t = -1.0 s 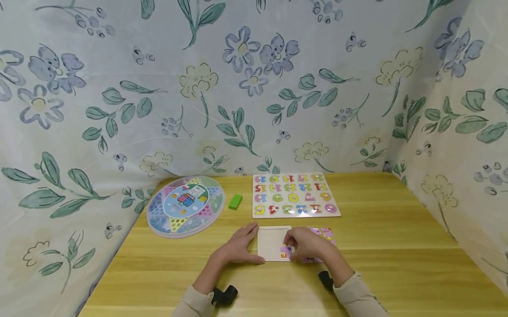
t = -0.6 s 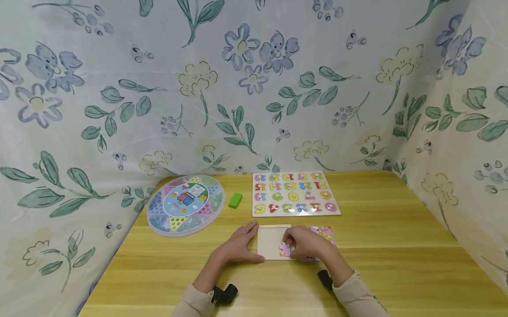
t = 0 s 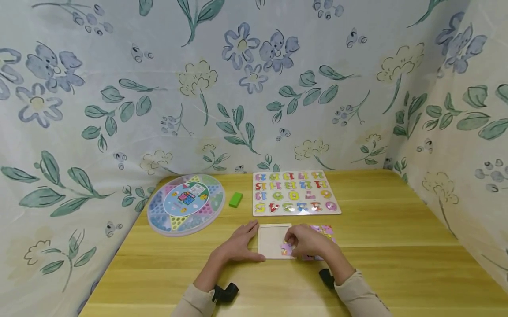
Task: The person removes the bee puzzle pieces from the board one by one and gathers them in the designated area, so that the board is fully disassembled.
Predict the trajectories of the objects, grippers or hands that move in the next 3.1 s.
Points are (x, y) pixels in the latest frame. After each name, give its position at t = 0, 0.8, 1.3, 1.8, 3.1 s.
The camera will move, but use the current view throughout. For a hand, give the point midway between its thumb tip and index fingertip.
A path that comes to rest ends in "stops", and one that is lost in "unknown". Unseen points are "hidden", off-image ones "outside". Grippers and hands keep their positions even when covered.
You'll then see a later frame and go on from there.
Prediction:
pink jigsaw puzzle piece: (287, 250) (292, 252) (300, 250) (320, 250) (336, 253)
right hand: (294, 251) (301, 255) (308, 251) (326, 253) (343, 256)

